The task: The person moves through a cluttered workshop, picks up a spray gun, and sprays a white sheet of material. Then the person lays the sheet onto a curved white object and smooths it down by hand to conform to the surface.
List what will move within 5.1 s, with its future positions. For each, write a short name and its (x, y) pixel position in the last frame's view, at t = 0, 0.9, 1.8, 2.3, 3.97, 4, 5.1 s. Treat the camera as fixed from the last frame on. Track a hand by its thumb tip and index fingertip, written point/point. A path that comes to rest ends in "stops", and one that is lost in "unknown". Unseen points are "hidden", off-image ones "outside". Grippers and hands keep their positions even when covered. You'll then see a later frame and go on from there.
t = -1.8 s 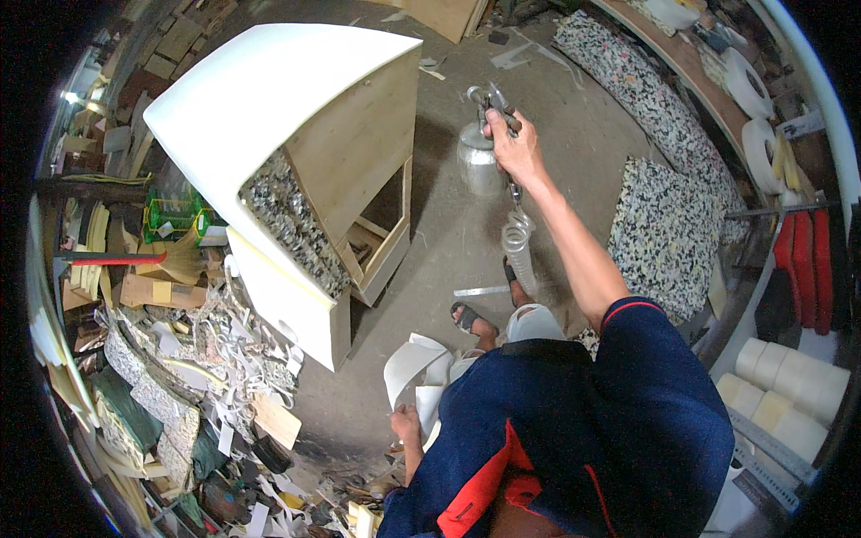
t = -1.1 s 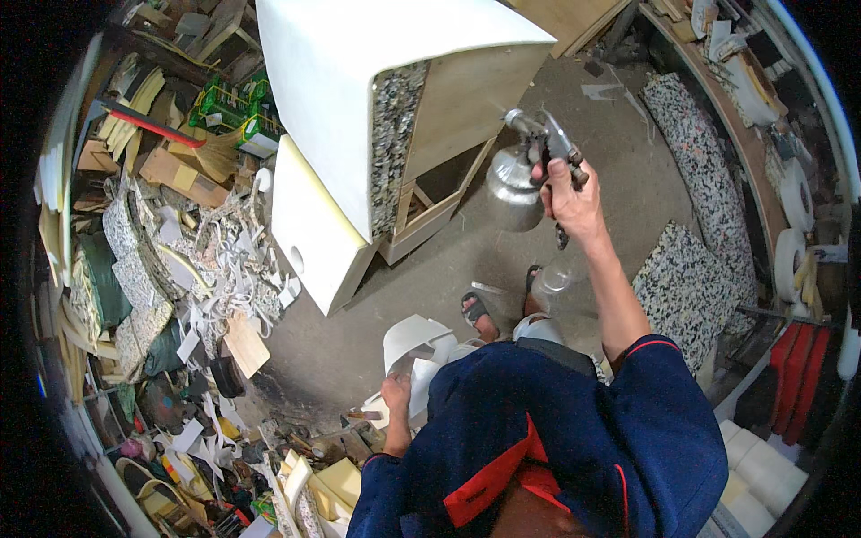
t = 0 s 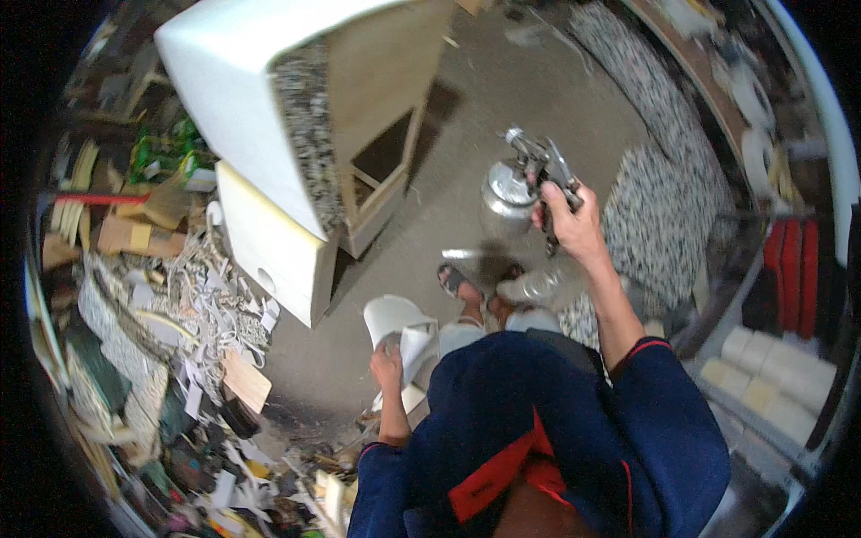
metal spray gun: (517, 184) (575, 227) (554, 231) stops
large curved white foam sheet: (416, 347) (470, 294) (469, 263) (565, 191) (740, 84) (749, 81) (635, 67)
small white foam sheet: (390, 316) (427, 276) (446, 265) (470, 328) (204, 62) stops
left hand: (396, 347)/(384, 344) (430, 300)/(422, 300) (469, 297)/(463, 290) (448, 344)/(435, 341) (218, 29)/(216, 10) (249, 45)/(247, 17) outside
right hand: (544, 189)/(534, 187) (570, 234)/(574, 238) (482, 230)/(465, 232) (627, 132)/(618, 120) unknown

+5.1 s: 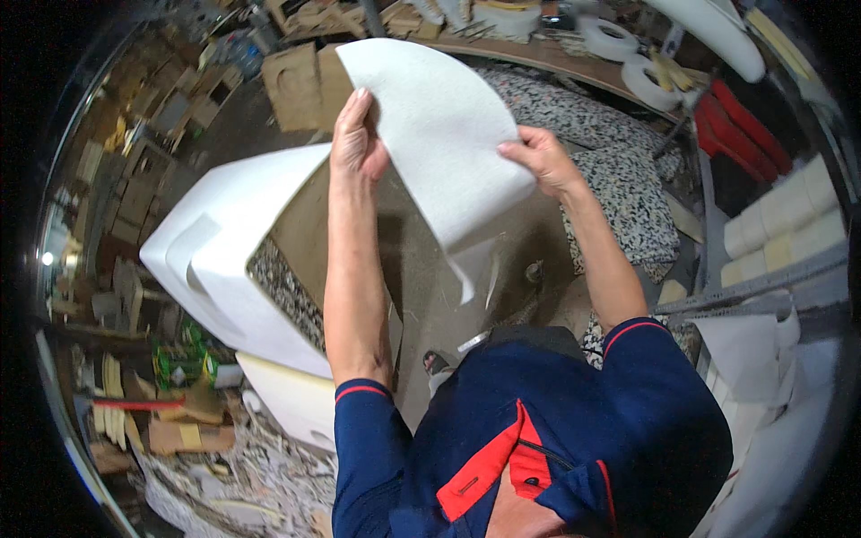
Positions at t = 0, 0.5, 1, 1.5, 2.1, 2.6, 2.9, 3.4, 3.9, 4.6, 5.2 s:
large curved white foam sheet: (444, 141) (462, 141) (406, 174) (371, 218) (390, 242) (362, 271) (336, 279) (313, 252) (303, 251) (297, 252) (293, 253)
left hand: (365, 90)/(377, 80) (388, 111)/(394, 98) (364, 128)/(377, 108) (345, 160)/(375, 137) (301, 271)/(329, 231) (297, 277)/(300, 273) (301, 299)/(295, 290) (281, 294)/(277, 300) (266, 290)/(257, 296) stops
right hand: (501, 149)/(493, 144) (520, 150)/(508, 147) (468, 271)/(437, 235) (440, 207)/(430, 187) (429, 214)/(428, 192) (379, 220)/(385, 211) (348, 231)/(355, 223) (317, 208)/(317, 200) (301, 212)/(301, 209) stops

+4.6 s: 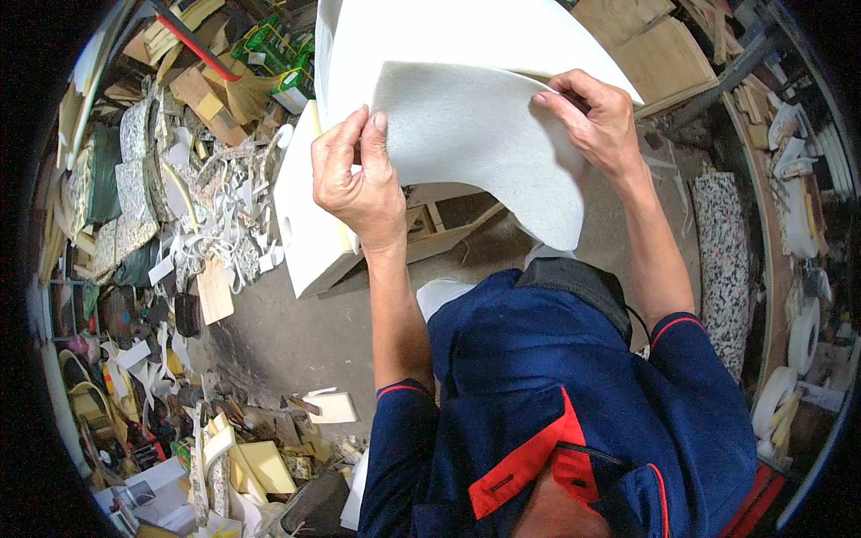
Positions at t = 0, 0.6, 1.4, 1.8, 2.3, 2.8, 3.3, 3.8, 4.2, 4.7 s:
large curved white foam sheet: (482, 134) (477, 128) (483, 138) (492, 131) (495, 134) (515, 139) (521, 143) (528, 147) (530, 150) (542, 131)
left hand: (380, 118)/(364, 109) (385, 115)/(373, 106) (388, 120)/(375, 118) (383, 119)/(358, 116) (412, 75)/(404, 54) (458, 77)/(461, 59) (481, 74)/(482, 64) (491, 76)/(496, 63) (506, 75)/(512, 61) (507, 138)/(539, 115)
right hand: (540, 99)/(547, 96) (548, 96)/(557, 93) (546, 96)/(556, 96) (544, 98)/(553, 97) (545, 108)/(560, 114) (535, 97)/(551, 101) (529, 91)/(547, 93) (528, 89)/(549, 87) (530, 94)/(556, 88) (614, 157)/(620, 157)

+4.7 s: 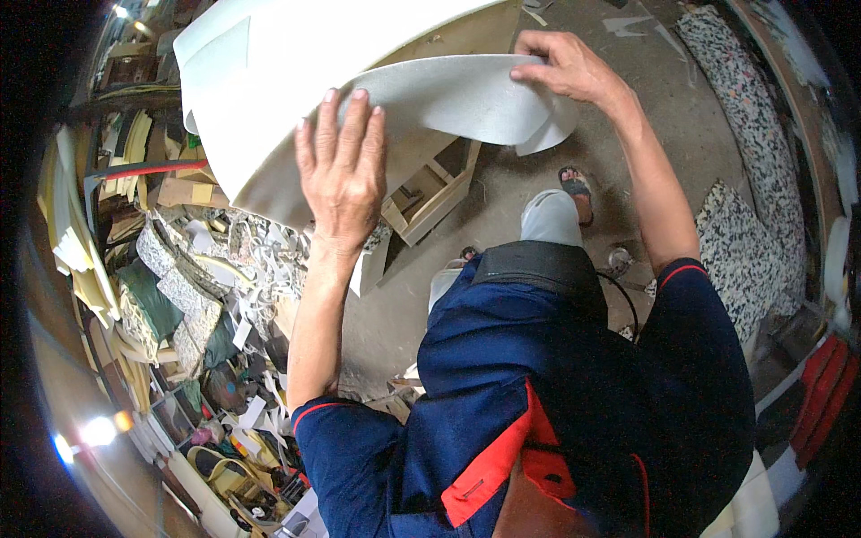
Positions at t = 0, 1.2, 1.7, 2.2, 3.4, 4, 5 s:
large curved white foam sheet: (410, 105) (435, 78) (450, 69) (463, 58) (392, 84) (400, 83) (390, 104)
left hand: (378, 140)/(384, 106) (428, 132)/(392, 80) (449, 113)/(421, 63) (460, 103)/(434, 54) (478, 98)/(472, 43) (496, 88)/(490, 34) (404, 271)/(397, 252)
right hand: (514, 72)/(527, 65) (493, 15)/(503, 13) (489, 13)/(500, 10) (489, 14)/(513, 13) (551, 5)/(555, 5) outside outside/(543, 5)

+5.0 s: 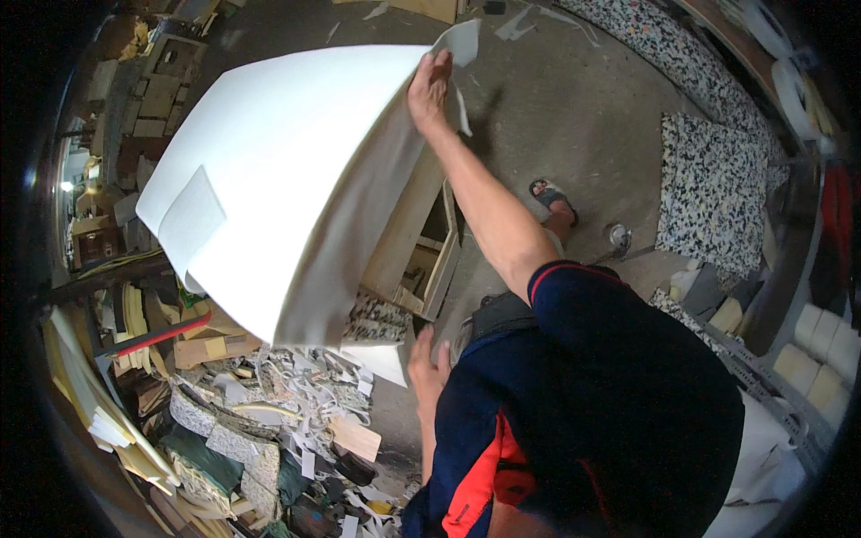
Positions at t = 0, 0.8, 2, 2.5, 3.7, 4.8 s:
large curved white foam sheet: (363, 202) (366, 206) (336, 309) (347, 312) (342, 315) (318, 284)
left hand: (444, 343)/(430, 330) (351, 378)/(349, 367) (354, 348)/(331, 342) (354, 332)/(340, 336) (358, 333)/(357, 339) (351, 333)/(349, 339)
right hand: (428, 53)/(448, 51) (448, 49)/(450, 57) (314, 268)/(344, 190) unknown

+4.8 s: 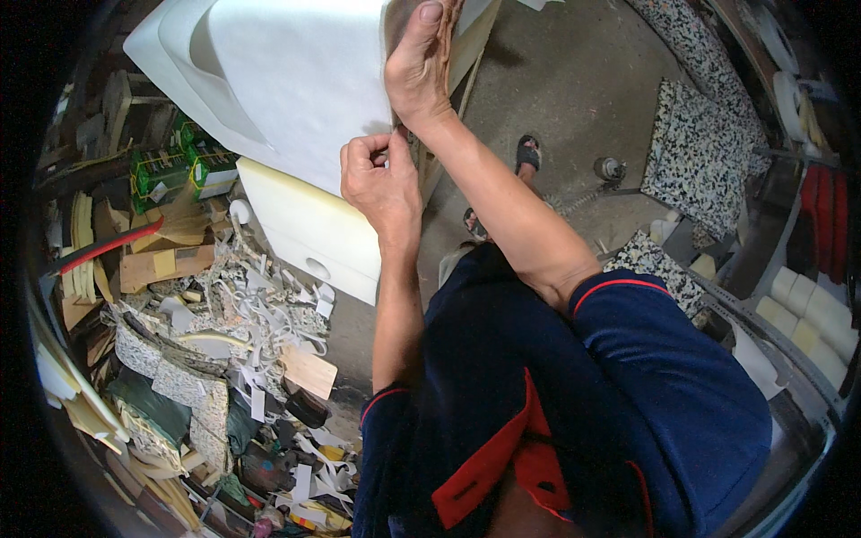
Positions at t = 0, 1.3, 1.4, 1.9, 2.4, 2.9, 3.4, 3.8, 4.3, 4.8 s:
large curved white foam sheet: (398, 40) (427, 17) (425, 19) (456, 15) (461, 14) outside outside (436, 6) (422, 8) outside
left hand: (396, 136)/(389, 147) (291, 19)/outside (308, 3)/outside outside outside outside outside outside outside outside
right hand: (421, 1)/outside outside outside outside outside (417, 23)/outside outside outside outside outside

